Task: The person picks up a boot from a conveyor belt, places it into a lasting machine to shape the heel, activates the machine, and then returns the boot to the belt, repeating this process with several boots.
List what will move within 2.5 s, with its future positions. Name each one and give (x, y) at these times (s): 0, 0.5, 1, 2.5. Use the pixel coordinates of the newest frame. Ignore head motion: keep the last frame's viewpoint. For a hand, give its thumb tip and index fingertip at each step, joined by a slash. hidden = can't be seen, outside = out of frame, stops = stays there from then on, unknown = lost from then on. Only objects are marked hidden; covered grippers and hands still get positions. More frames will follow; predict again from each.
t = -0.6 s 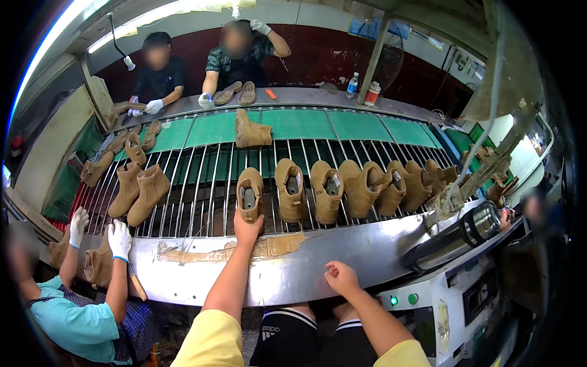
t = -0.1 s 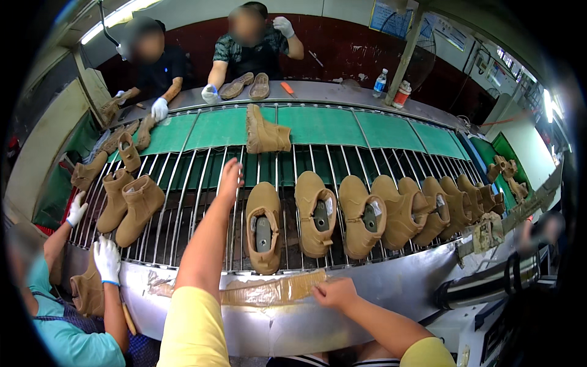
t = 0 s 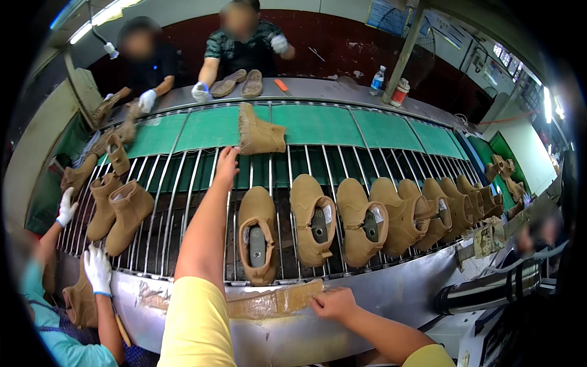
tan suede ankle boot: (258, 134) (259, 132) (244, 142) outside
left hand: (237, 148)/(232, 147) (252, 137)/(237, 135) (217, 146)/(227, 150) outside
right hand: (312, 300)/(322, 302) (307, 303)/(322, 306) (302, 302)/(315, 305) outside

